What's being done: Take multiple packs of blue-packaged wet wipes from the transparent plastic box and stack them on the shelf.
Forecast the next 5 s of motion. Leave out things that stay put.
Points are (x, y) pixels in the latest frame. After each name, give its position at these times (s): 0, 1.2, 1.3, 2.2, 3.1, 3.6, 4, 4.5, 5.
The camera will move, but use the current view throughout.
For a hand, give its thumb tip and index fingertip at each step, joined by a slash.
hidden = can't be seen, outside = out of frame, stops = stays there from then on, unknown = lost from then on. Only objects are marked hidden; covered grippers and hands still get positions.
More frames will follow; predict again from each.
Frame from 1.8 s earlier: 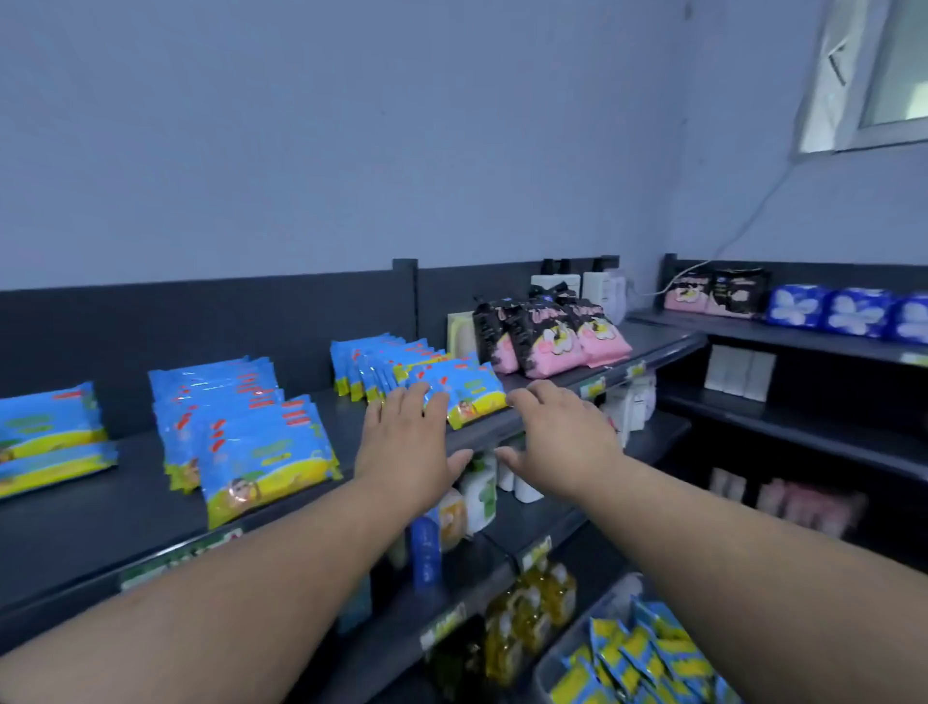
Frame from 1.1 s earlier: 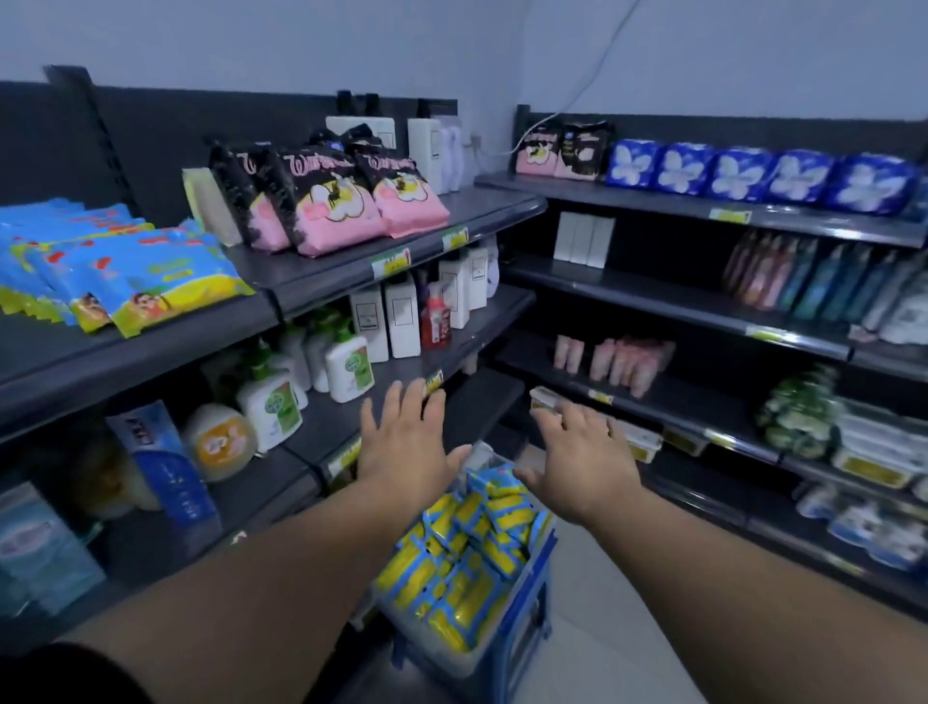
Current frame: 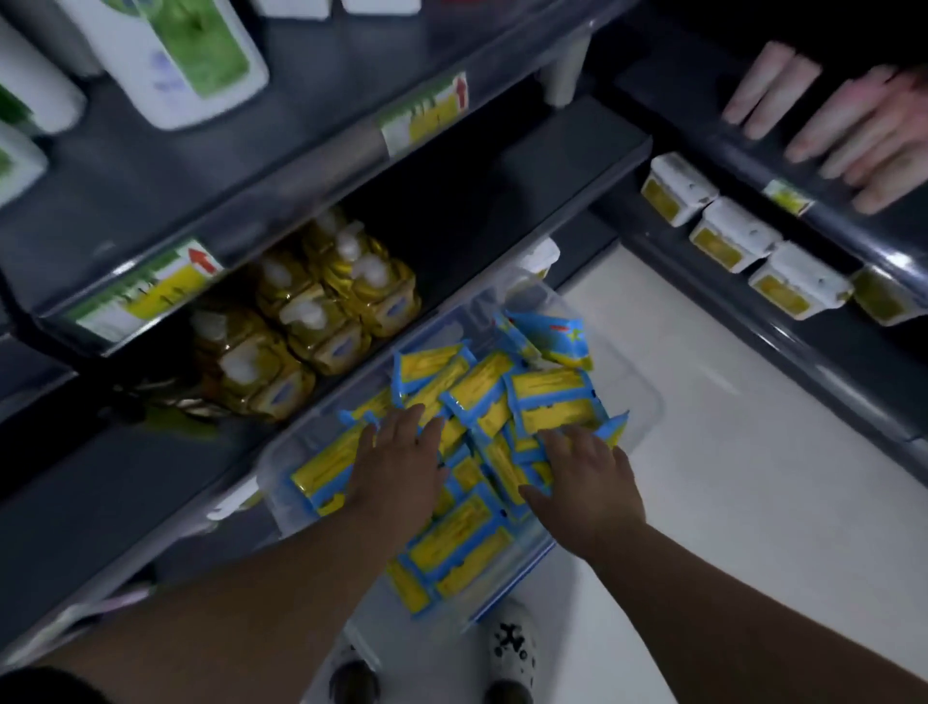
blue and yellow wet wipes pack: (431, 372) (435, 357) (461, 349) hidden hidden hidden hidden hidden hidden
blue and yellow wet wipes pack: (551, 399) (543, 356) (522, 340) hidden hidden hidden hidden hidden hidden
left hand: (448, 457)/(437, 402) (473, 372)/(466, 342) (443, 341)/(429, 321) unknown
right hand: (515, 478)/(537, 423) (555, 376)/(539, 329) (547, 353)/(535, 308) unknown

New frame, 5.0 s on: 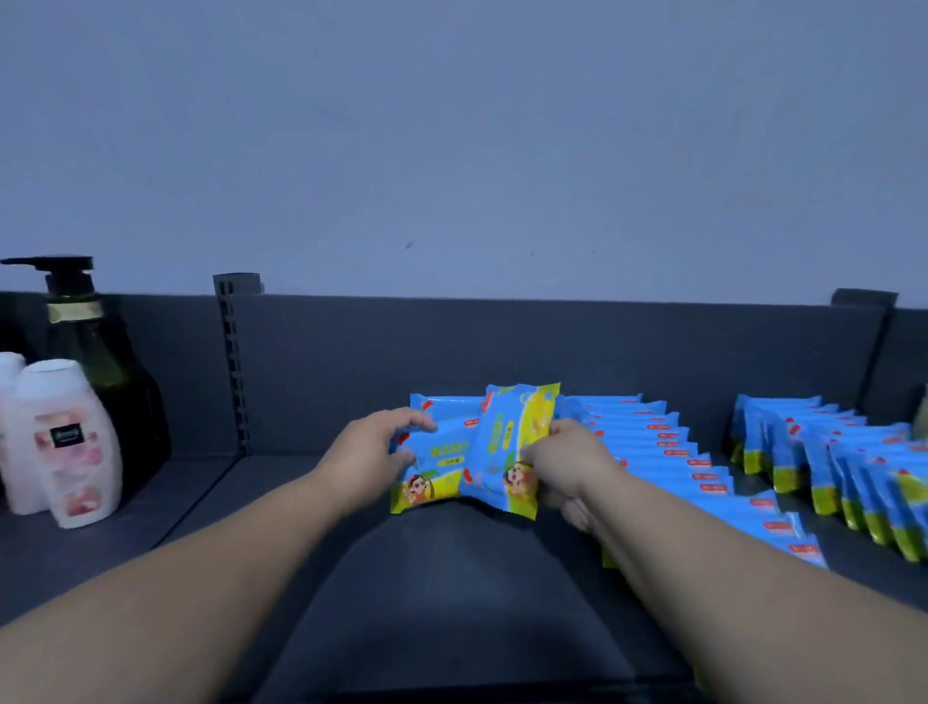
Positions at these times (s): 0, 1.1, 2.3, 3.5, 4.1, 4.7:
blue and yellow wet wipes pack: (435, 460) (434, 468) (446, 451) (467, 424) (469, 417) (498, 418)
blue and yellow wet wipes pack: (510, 447) (466, 510) (466, 501) (466, 459) (469, 450) (499, 454)
left hand: (410, 452)/(433, 433) (449, 513)/(444, 443) (452, 512)/(455, 426) (457, 482)/(455, 401) (458, 468)/(450, 405) (515, 459)/(487, 384)
right hand: (530, 464)/(519, 454) (480, 523)/(494, 422) (470, 522)/(496, 420) (464, 480)/(508, 423) (479, 476)/(507, 397) (529, 465)/(545, 381)

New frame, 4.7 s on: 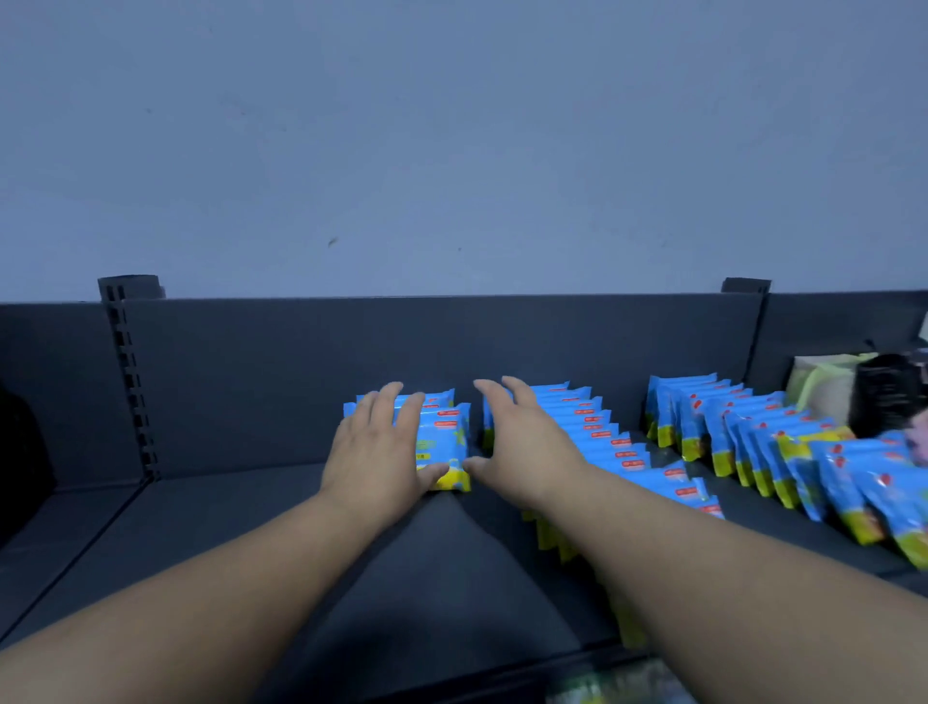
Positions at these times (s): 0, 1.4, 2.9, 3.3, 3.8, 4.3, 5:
left hand: (451, 455)/(419, 382) outside outside outside outside outside outside
right hand: (465, 459)/(476, 376) outside outside outside outside outside outside

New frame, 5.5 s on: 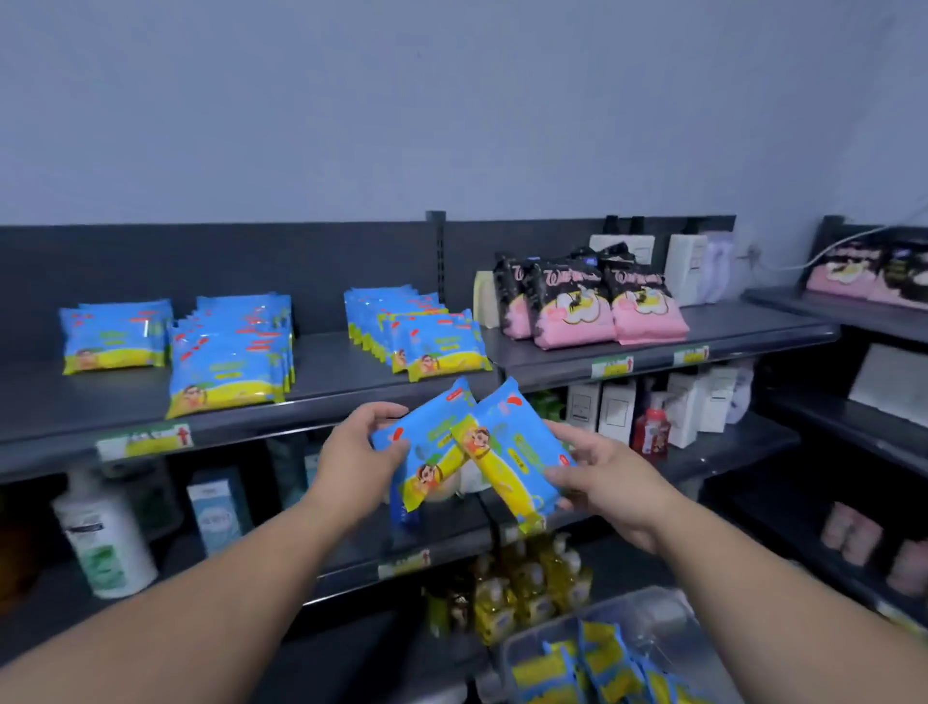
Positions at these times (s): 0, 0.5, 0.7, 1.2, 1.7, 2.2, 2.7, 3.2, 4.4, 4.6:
blue and yellow wet wipes pack: (428, 443) (100, 361) (0, 345) (9, 369) (17, 353) (25, 323) (57, 308) (35, 311) hidden hidden
blue and yellow wet wipes pack: (513, 453) (255, 360) (172, 350) (107, 324) (108, 349) (120, 353) (126, 350) (113, 350) stops
left hand: (405, 436)/(406, 412) (106, 356)/(114, 331) outside/(1, 319) outside (16, 348)/(31, 330) (74, 337)/(75, 311) (87, 354)/(83, 308) (157, 312)/(153, 268) (571, 580)/(564, 534) (570, 572)/(561, 531)
right hand: (543, 476)/(527, 429) (284, 370)/(255, 329) (189, 350)/(173, 309) (120, 311)/(90, 285) (109, 328)/(85, 315) (127, 341)/(115, 314) (121, 344)/(124, 306) (180, 314)/(210, 276) (659, 644)/(695, 608) (649, 642)/(677, 613)

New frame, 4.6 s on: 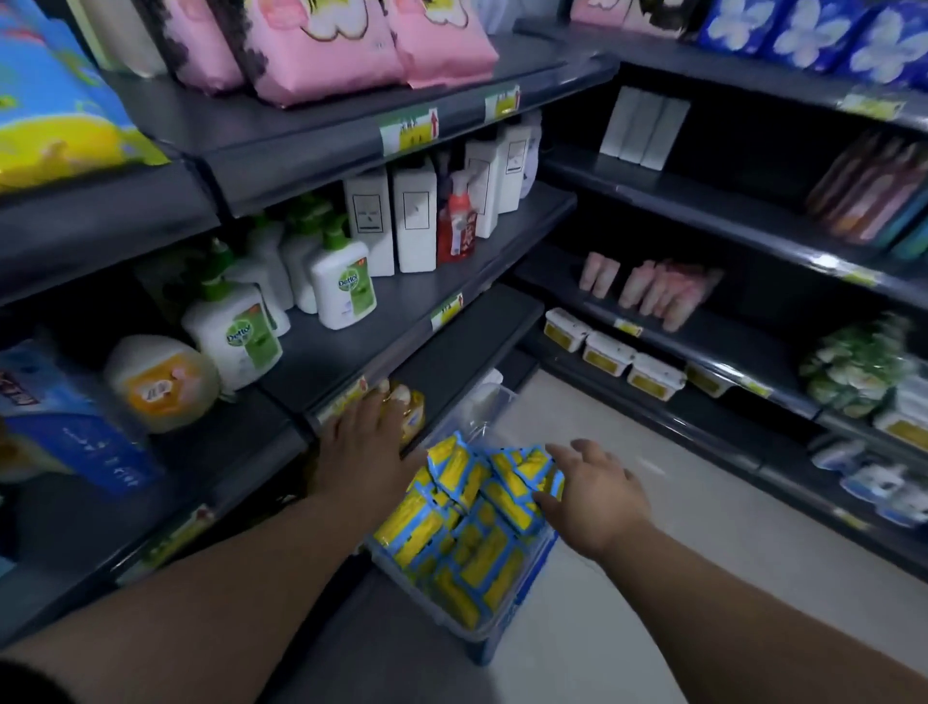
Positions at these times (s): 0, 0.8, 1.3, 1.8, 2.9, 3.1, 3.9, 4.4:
blue and yellow wet wipes pack: hidden hidden hidden (432, 473) (391, 466) (397, 446) (235, 536) hidden
blue and yellow wet wipes pack: hidden hidden hidden hidden (473, 439) (485, 427) (441, 459) hidden
left hand: (426, 445)/(397, 397) (435, 500)/(410, 480) (442, 486)/(419, 453) (426, 483)/(393, 444) (381, 478)/(356, 445) (387, 452)/(358, 419) (199, 578)/(107, 522) unknown
right hand: (533, 483)/(548, 434) (443, 501)/(443, 458) (489, 464)/(473, 435) (449, 473)/(447, 453) (487, 450)/(475, 415) (498, 435)/(496, 404) (473, 444)/(452, 372) unknown

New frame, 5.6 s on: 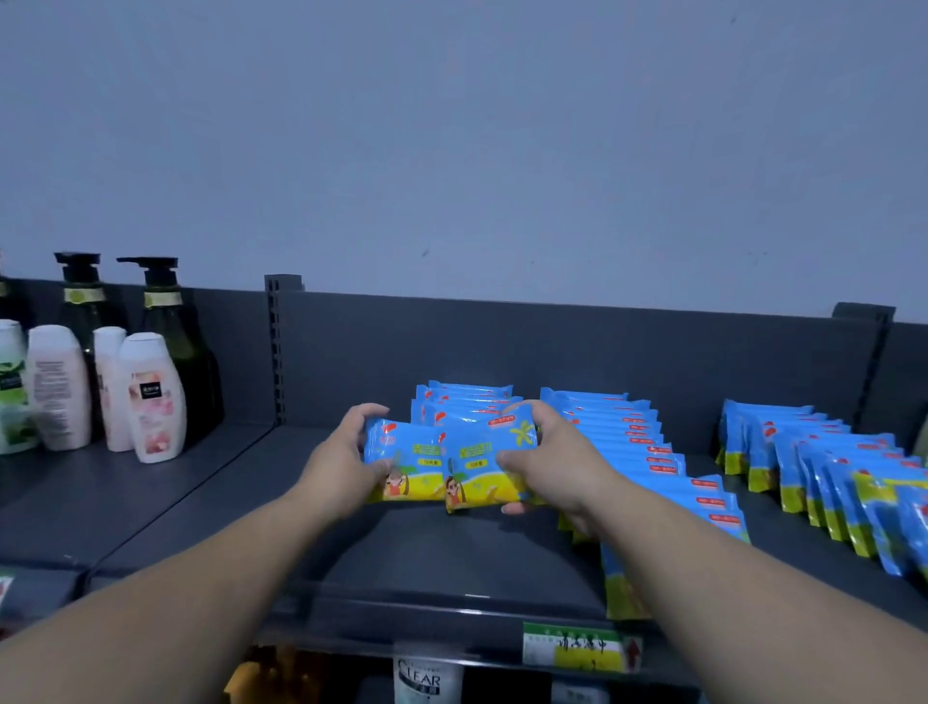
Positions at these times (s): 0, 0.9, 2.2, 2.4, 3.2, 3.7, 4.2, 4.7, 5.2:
blue and yellow wet wipes pack: (407, 462) (398, 433) (440, 417) (437, 415) (426, 410) (443, 426) hidden hidden hidden
blue and yellow wet wipes pack: (490, 459) (435, 465) (439, 455) (436, 454) (423, 448) (439, 463) hidden hidden hidden
left hand: (393, 464)/(388, 413) (403, 428)/(414, 409) (442, 467)/(435, 405) (439, 465)/(433, 404) (428, 456)/(422, 389) (677, 546)/(661, 457) unknown
right hand: (499, 457)/(497, 423) (461, 485)/(491, 407) (467, 470)/(487, 422) (467, 471)/(485, 421) (475, 476)/(497, 412) (699, 561)/(719, 482) unknown

